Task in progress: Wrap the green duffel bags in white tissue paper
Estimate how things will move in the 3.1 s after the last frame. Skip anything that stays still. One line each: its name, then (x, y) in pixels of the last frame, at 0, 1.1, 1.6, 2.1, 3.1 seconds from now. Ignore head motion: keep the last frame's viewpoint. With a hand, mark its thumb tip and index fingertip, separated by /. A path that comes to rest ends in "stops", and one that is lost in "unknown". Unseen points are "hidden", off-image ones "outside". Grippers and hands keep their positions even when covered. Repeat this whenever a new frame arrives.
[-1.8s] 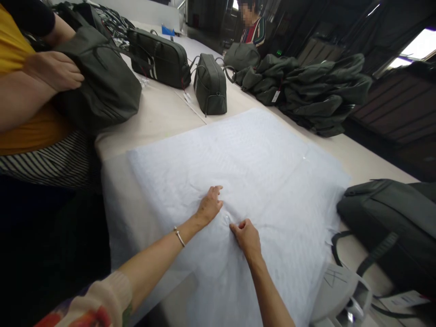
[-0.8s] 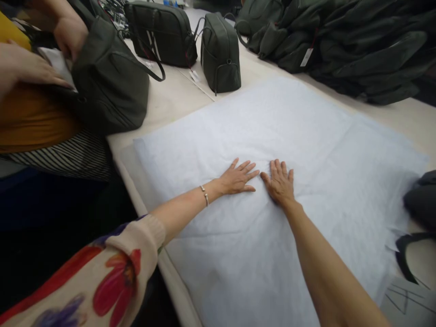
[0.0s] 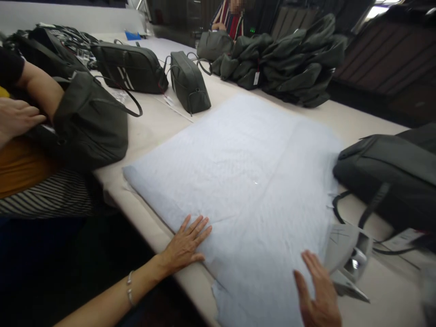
white tissue paper sheet: (245, 193) (233, 196) (233, 196) (233, 196) (230, 187)
left hand: (205, 259)/(212, 230) (199, 248)/(202, 241) (202, 250)/(203, 241) (200, 245)/(203, 241) (202, 252)/(203, 241)
right hand: (298, 276)/(307, 254) (340, 295)/(351, 302) (338, 290)/(351, 293) (357, 307)/(365, 309) (212, 253)/(215, 262)

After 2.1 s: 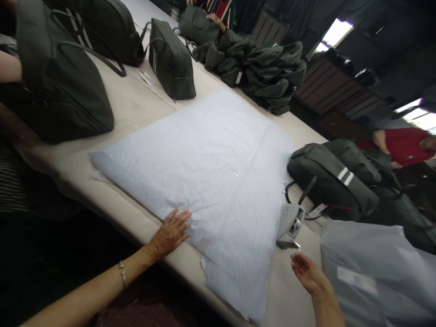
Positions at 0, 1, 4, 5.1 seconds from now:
green duffel bag with white stripes and red-stringed tag: (332, 180) (332, 180) (406, 172) hidden
white tissue paper sheet: (215, 182) (217, 178) (195, 166) (195, 166)
right hand: (294, 253)/(298, 253) (199, 236)/(202, 242) (415, 171)/(401, 178) unknown

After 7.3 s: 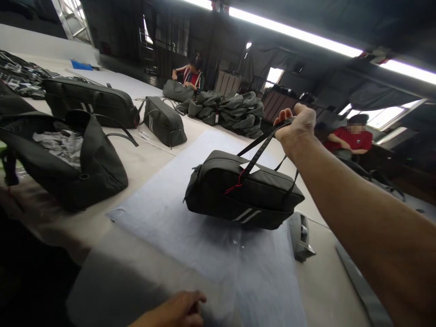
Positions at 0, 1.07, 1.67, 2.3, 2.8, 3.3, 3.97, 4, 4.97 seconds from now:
green duffel bag with white stripes and red-stringed tag: (242, 193) (229, 179) (235, 185) (239, 190) (241, 196) (242, 201) (221, 193) (217, 190) (228, 192)
white tissue paper sheet: (198, 253) (203, 228) stops
left hand: (200, 323)/(205, 306) (191, 197)/(195, 201) (155, 192)/(156, 191) (172, 189)/(174, 180) (173, 190)/(178, 180) (174, 187)/(182, 177) unknown
right hand: (297, 107)/(297, 108) (269, 106)/(264, 108) unknown

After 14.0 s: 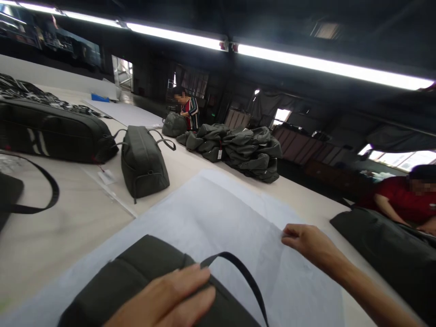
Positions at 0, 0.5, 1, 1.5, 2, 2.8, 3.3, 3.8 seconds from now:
green duffel bag with white stripes and red-stringed tag: (157, 292) outside outside outside outside outside outside hidden
white tissue paper sheet: (225, 236) (234, 261) outside outside outside outside outside outside
left hand: (193, 324)/(213, 273) (213, 205)/(211, 205) (119, 298)/(122, 306) (82, 301)/(97, 277) outside unknown
right hand: (284, 238)/(286, 243) outside unknown

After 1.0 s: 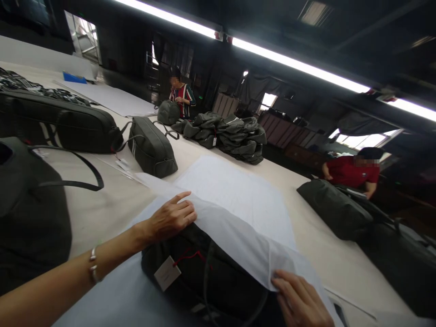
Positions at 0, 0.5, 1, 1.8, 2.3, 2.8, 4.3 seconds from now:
green duffel bag with white stripes and red-stringed tag: (211, 277) (211, 277) (217, 272) (231, 281) (215, 308) outside outside
white tissue paper sheet: (232, 238) (230, 240) (237, 230) (249, 232) (236, 255) (224, 275) (226, 284)
left hand: (194, 214)/(192, 219) (180, 215)/(183, 206) (166, 308)/(169, 313) outside/(195, 320) outside (160, 278)/(187, 247) outside/(266, 319)
right hand: (280, 294)/(272, 285) (271, 283)/(257, 261) (269, 262)/(268, 242) (278, 280)/(272, 254) (279, 297)/(263, 269) outside outside

